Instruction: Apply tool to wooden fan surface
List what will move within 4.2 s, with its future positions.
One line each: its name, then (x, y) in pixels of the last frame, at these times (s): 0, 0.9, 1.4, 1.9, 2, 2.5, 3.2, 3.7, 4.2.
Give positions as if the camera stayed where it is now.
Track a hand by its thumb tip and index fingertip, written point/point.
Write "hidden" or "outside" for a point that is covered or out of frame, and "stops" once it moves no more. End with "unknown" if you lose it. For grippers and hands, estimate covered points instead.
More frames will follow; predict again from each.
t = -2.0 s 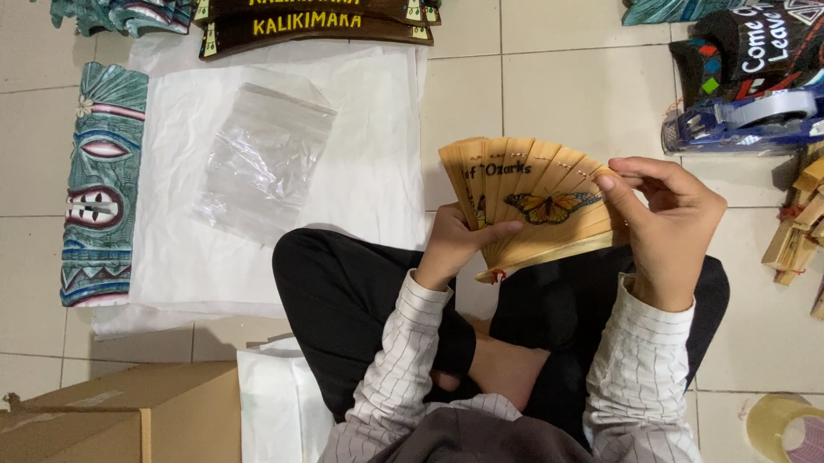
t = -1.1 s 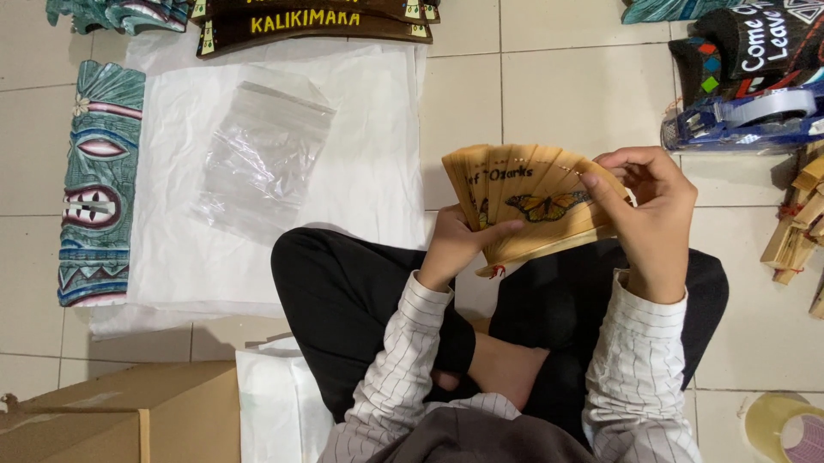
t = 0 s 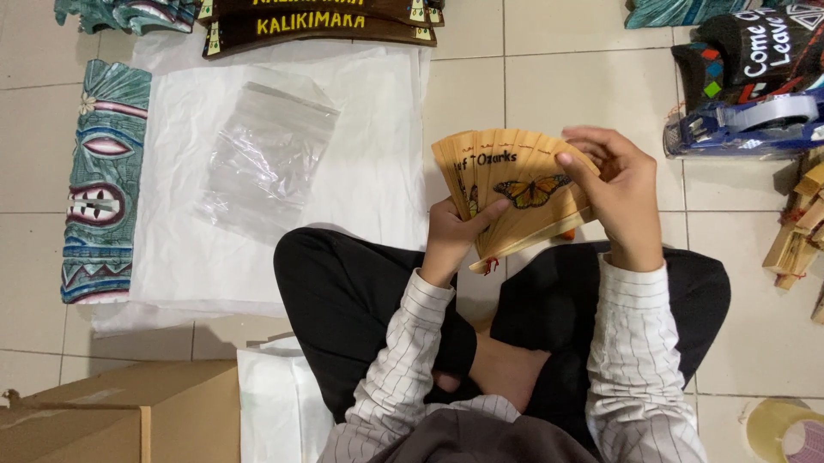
wooden folding fan with butterflies: (515, 193) (514, 194) (520, 201) (505, 207) (500, 207) (499, 205) (503, 207) (508, 209) (511, 213)
left hand: (506, 204)/(498, 204) (494, 191)/(487, 195) (509, 194)/(500, 201) (492, 201)/(486, 207) (485, 199)/(481, 204) (480, 198)/(477, 196) (487, 203)/(481, 197) (491, 206)/(486, 203) (499, 210)/(492, 206)
right hand: (552, 156)/(566, 127) (541, 153)/(549, 134) (534, 162)/(547, 129) (514, 168)/(520, 155) (511, 169)/(515, 158) (511, 170)/(512, 156) (519, 169)/(518, 150) (517, 171)/(520, 154) (511, 175)/(514, 157)

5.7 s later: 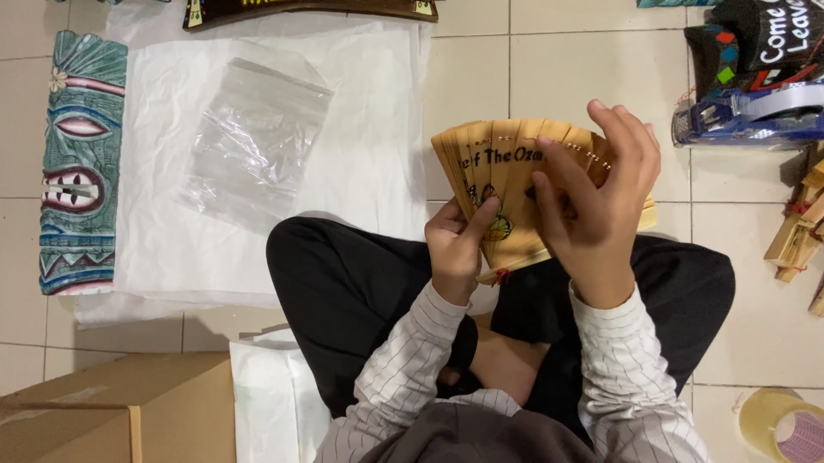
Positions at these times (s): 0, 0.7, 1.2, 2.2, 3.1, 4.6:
wooden folding fan with butterflies: (521, 193) (507, 186) (510, 187) (531, 209) stops
left hand: (496, 194)/(484, 183) (483, 192)/(481, 178) (487, 192)/(486, 180) (522, 197)/(514, 188) (516, 196)/(511, 193) (512, 200)/(508, 196)
right hand: (536, 163)/(541, 141) (520, 160)/(506, 136) (532, 159)/(522, 127) (546, 158)/(558, 129) (536, 160)/(548, 139) (529, 166)/(531, 146)

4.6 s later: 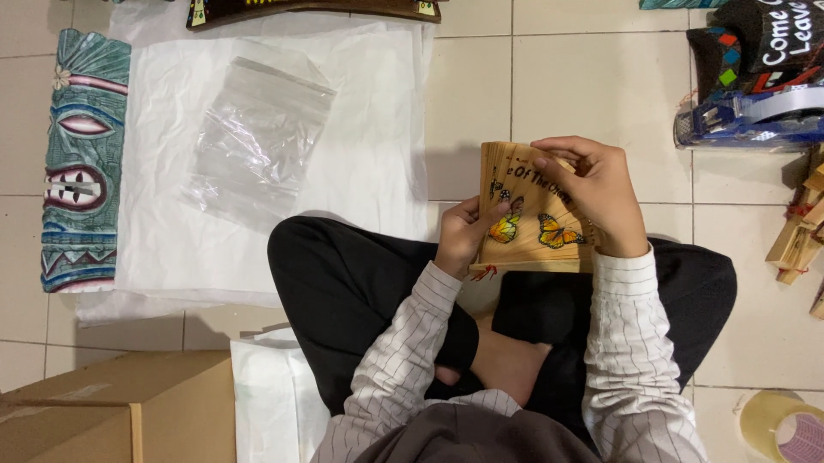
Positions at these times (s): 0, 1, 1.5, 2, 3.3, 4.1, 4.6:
wooden folding fan with butterflies: (528, 213) (473, 177) (483, 168) (482, 157) (523, 202) stops
left hand: (511, 200)/(507, 196) (434, 173)/(433, 167) (434, 172)/(433, 165) (433, 171)/(428, 163) (493, 192)/(484, 183) (493, 191)/(485, 185) (500, 196)/(493, 190)
right hand: (529, 166)/(531, 146) (526, 160)/(529, 144) (548, 148)/(550, 141) (560, 140)/(563, 133) (553, 149)/(553, 139) (547, 155)/(550, 136) (542, 164)/(555, 131)

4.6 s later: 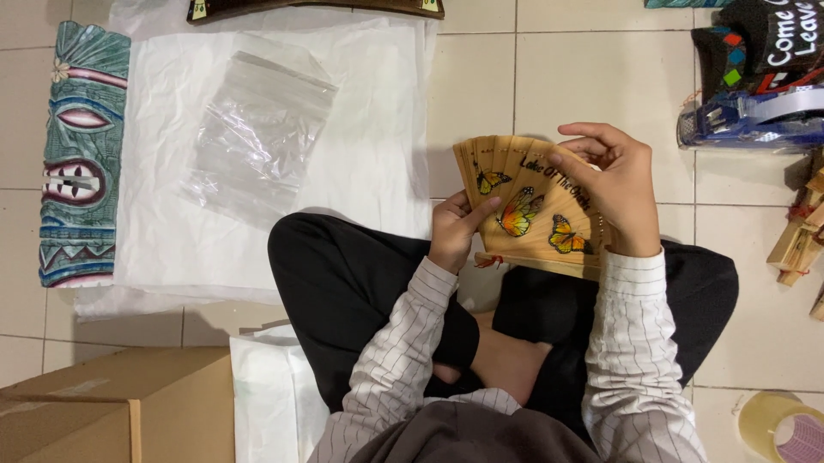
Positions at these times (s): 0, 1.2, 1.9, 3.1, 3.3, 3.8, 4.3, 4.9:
wooden folding fan with butterflies: (528, 206) (534, 220) stops
left hand: (503, 195)/(495, 188) (521, 201)/(510, 203) (521, 204)/(512, 203) (510, 194)/(511, 202) (511, 194)/(510, 199) (501, 192)/(500, 194) (512, 196)/(506, 197) (505, 195)/(502, 190)
right hand: (545, 162)/(559, 129) (533, 171)/(549, 126) (541, 164)/(551, 130) (536, 163)/(539, 138) (535, 162)/(539, 138) (540, 162)/(545, 139) (525, 162)/(538, 131) (536, 157)/(540, 134)

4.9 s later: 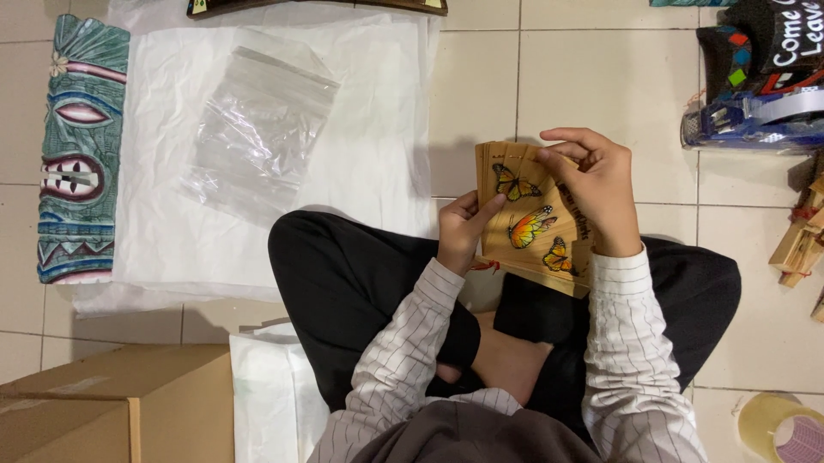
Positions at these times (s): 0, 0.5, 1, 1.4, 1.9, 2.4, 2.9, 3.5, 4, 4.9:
left hand: (506, 193)/(503, 188) (504, 193)/(502, 188) (502, 190)/(502, 186) (505, 192)/(502, 186) (499, 190)/(494, 183) (488, 184)/(488, 183) (494, 186)/(492, 184) (499, 188)/(498, 184) (497, 190)/(498, 188) (487, 183)/(489, 187)

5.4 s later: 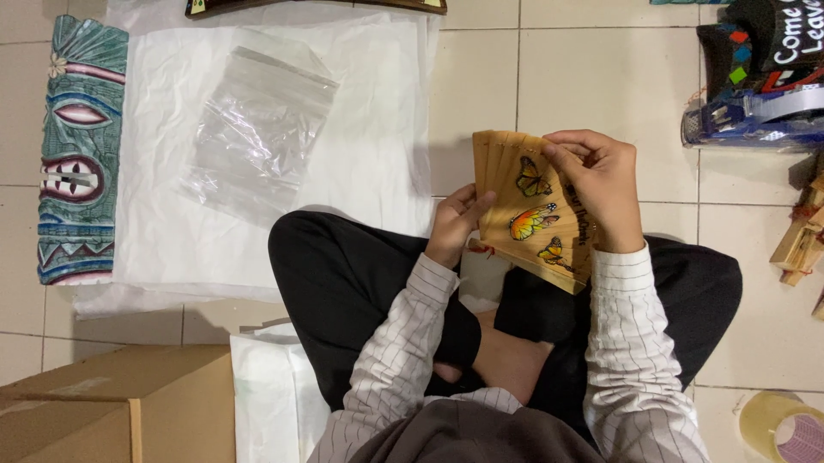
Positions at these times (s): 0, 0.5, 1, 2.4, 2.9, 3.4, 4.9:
wooden folding fan with butterflies: (534, 213) (517, 183) (500, 152) (479, 156) (478, 158) (483, 157) (522, 208)
orange cloth pad: hidden hidden hidden (514, 188) (513, 196) (519, 195) (617, 171)
left hand: (498, 187)/(499, 186) (481, 182)/(480, 182) (468, 179)/(462, 166) (475, 179)/(464, 173) (451, 175)/(443, 165) (444, 170)/(438, 161) (491, 186)/(490, 175)
right hand: (542, 149)/(546, 137) (566, 133)/(563, 109) (547, 156)/(555, 138) (528, 193)/(513, 172) (526, 202)/(510, 185) (532, 206)/(515, 187) (525, 130)/(537, 114)

